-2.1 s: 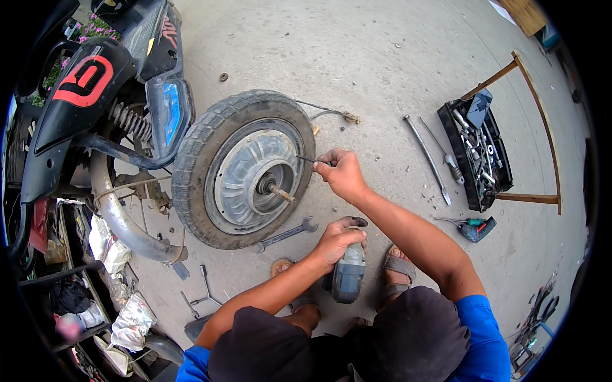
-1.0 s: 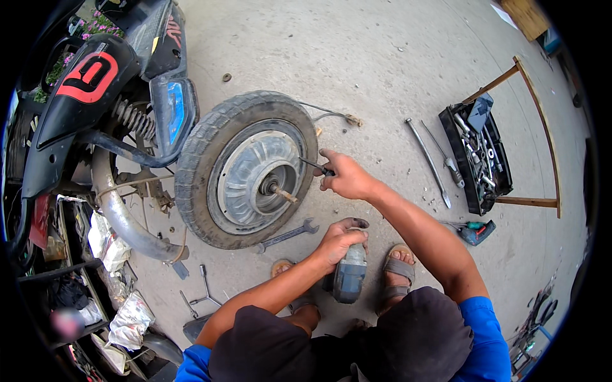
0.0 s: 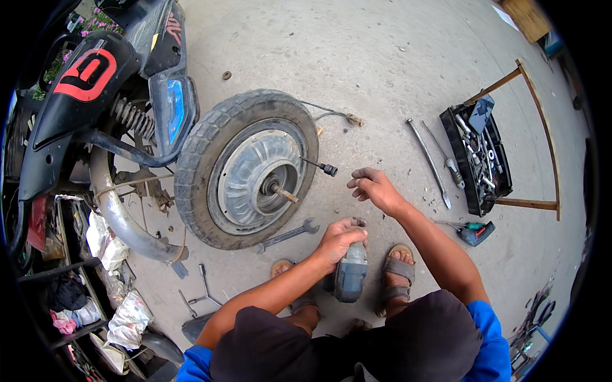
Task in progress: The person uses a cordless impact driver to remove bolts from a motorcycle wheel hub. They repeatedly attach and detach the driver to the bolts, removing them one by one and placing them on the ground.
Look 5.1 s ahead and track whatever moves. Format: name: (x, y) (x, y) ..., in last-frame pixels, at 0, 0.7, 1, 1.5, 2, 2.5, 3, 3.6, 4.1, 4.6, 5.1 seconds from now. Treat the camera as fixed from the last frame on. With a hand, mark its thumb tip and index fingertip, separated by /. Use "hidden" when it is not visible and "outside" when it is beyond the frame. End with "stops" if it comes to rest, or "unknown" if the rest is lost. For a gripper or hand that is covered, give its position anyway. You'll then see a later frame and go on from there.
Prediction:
grey cordless impact driver: (351, 271) (366, 232) (372, 206) (363, 201) (364, 197) (366, 198) (362, 195) (359, 192) (364, 205) (350, 255) (353, 265)
thin dark driver bit: (310, 162) (310, 162) (310, 162) (307, 161) (308, 161) (307, 161) (307, 161) (306, 160) (311, 165) (340, 182) (360, 192)
black bit-holder socket adapter: (328, 169) (328, 169) (327, 170) (327, 170) (328, 169) (326, 169) (325, 171) (326, 167) (329, 175) (344, 210) (360, 222)
small metal bolt: hidden hidden hidden hidden hidden hidden hidden hidden (303, 159) (338, 169) (360, 178)
left hand: (365, 233)/(367, 225) (330, 188)/(341, 190) (317, 168)/(331, 168) (318, 166)/(326, 164) (319, 165)/(326, 164) (318, 165)/(326, 163) (317, 165)/(324, 164) (317, 162)/(327, 159) (319, 166)/(333, 166) (346, 190)/(354, 204) (363, 203)/(368, 219)
right hand: (358, 183)/(352, 181) (350, 253)/(349, 240) (355, 225)/(349, 213) (350, 218)/(342, 209) (360, 205)/(349, 203) (353, 215)/(343, 207) (354, 216)/(352, 204) (345, 211)/(341, 204) (347, 225)/(343, 215) (356, 263)/(346, 241) (363, 177)/(354, 183)

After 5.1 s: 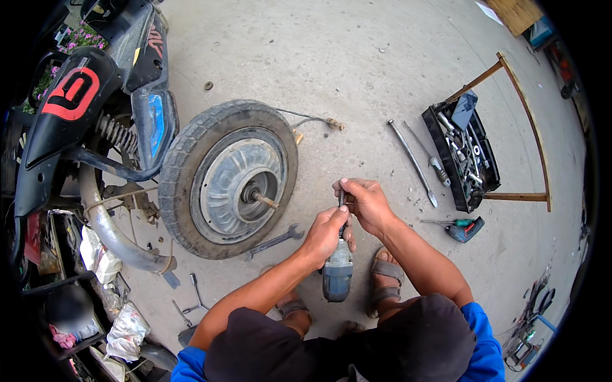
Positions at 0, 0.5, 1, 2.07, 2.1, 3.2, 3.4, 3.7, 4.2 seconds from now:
grey cordless impact driver: (338, 269) (339, 271) (340, 269) (344, 250) (346, 248) (340, 181) (339, 181) (335, 181) (336, 175)
thin dark driver bit: (341, 197) (345, 197) (349, 196) (318, 183) (316, 183) (282, 152) (282, 151) (276, 150) (274, 147)
black bit-holder socket adapter: (342, 226) hidden hidden (330, 208) (330, 208) (302, 160) (301, 160) (295, 157) (293, 150)
left hand: (345, 207)/(351, 223) (349, 207)/(353, 224) (351, 207)/(356, 223) (326, 190)/(334, 201) (325, 189)/(334, 200) (291, 148)/(304, 146) (289, 148)/(302, 146) (283, 148)/(299, 146) (282, 145)/(303, 139)
right hand: (344, 182)/(336, 188) (348, 179)/(340, 185) (353, 179)/(345, 183) (333, 267)/(333, 255) (332, 264)/(333, 253) (326, 202)/(327, 199) (325, 202)/(325, 198) (323, 204)/(326, 192) (324, 196)/(316, 189)

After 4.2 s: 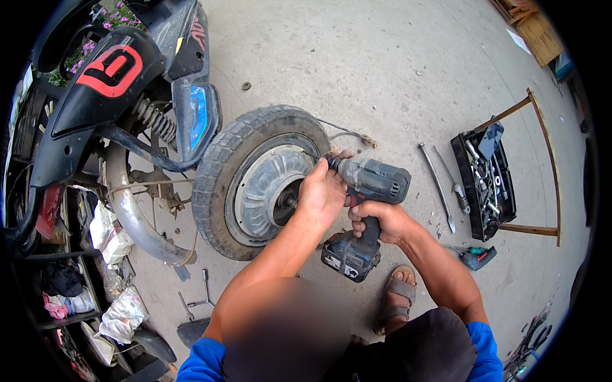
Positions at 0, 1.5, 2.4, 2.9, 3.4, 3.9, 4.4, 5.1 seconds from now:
grey cordless impact driver: (370, 191) (370, 262) (371, 280) stops
thin dark driver bit: (314, 157) (351, 189) (373, 210) stops
black bit-holder socket adapter: (332, 161) (360, 219) hidden hidden hidden hidden hidden hidden
small metal bolt: hidden (348, 174) (375, 193) (377, 192) (377, 192) (378, 193) (375, 193) (390, 179)
left hand: (321, 156)/(342, 152) (357, 198)/(368, 211) (377, 220)/(385, 234) (377, 221)/(387, 236) (378, 222)/(387, 237) (379, 223)/(386, 239) (378, 219)/(385, 234) (379, 223)/(384, 239)
right hand: (357, 211)/(349, 203) (358, 270)/(362, 253) (379, 196)/(369, 202) (378, 193)/(370, 200) (379, 193)/(371, 200) (378, 196)/(372, 201) (377, 197)/(370, 202) (389, 182)/(382, 186)

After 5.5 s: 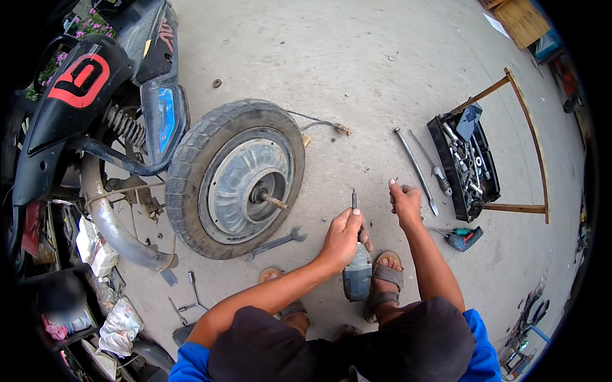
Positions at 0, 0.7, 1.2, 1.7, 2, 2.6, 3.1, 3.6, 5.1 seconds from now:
grey cordless impact driver: (358, 271) (358, 257) (348, 188) (337, 183) (335, 183) (333, 183) (336, 186) (358, 236) (358, 280)
thin dark driver bit: (354, 199) (336, 187) (269, 150) (259, 152) (256, 151) (254, 150) (256, 151) (305, 165) (365, 209)
black bit-holder socket adapter: hidden (349, 217) (297, 161) (287, 160) (285, 159) (281, 159) (284, 159) (329, 195) hidden
small metal bolt: hidden hidden (253, 146) (253, 146) (253, 146) (250, 146) (251, 147) (298, 152) (366, 193)
left hand: (358, 209)/(364, 225) (343, 195)/(353, 208) (279, 150)/(300, 151) (268, 152)/(287, 151) (270, 150)/(287, 148) (264, 149)/(282, 147) (264, 150)/(286, 146) (307, 175)/(331, 182) (367, 221)/(374, 236)
right hand: (392, 182)/(391, 197) (348, 271)/(346, 255) (332, 216)/(329, 201) (322, 213)/(321, 197) (323, 210)/(318, 196) (322, 214)/(319, 196) (322, 217)/(318, 203) (340, 247)/(341, 234) (367, 193)/(359, 197)

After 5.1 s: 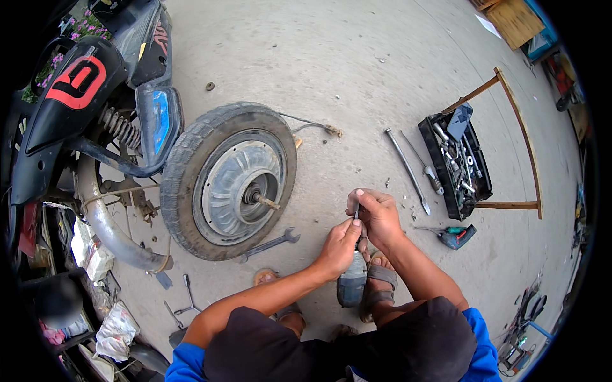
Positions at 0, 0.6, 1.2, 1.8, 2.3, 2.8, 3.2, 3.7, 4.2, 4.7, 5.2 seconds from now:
grey cordless impact driver: (351, 279) (353, 278) (353, 279) (353, 277) (354, 277) (353, 279) (351, 278) (352, 276) (353, 276) (352, 274) (378, 249)
thin dark driver bit: (357, 209) (359, 209) (359, 208) (359, 201) (403, 189) (392, 197) (385, 198) (396, 229) (409, 253) (409, 262) hidden
black bit-holder socket adapter: hidden hidden hidden hidden (357, 231) (356, 231) (353, 232) (353, 233) (356, 232) (355, 230) (380, 206)
small metal bolt: (358, 193) (361, 191) (362, 191) (359, 189) (405, 181) (387, 185) hidden hidden hidden hidden hidden
left hand: (359, 221)/(366, 235) (361, 219)/(368, 234) (362, 219)/(368, 234) (360, 217)/(368, 231) (372, 233)/(368, 237) (369, 230)/(366, 234) (369, 232)/(365, 236) (364, 237)/(363, 243) (364, 239)/(363, 247) (359, 238)/(359, 240) (312, 235)/(308, 210)
right hand: (359, 193)/(350, 197) (362, 191)/(355, 196) (363, 190)/(354, 193) (359, 207)/(348, 218) (394, 196)/(391, 197) (393, 204)/(393, 212) (387, 205)/(377, 207) (389, 238)/(393, 242) (409, 257)/(415, 261) (354, 280)/(349, 259) (366, 266)/(365, 257)

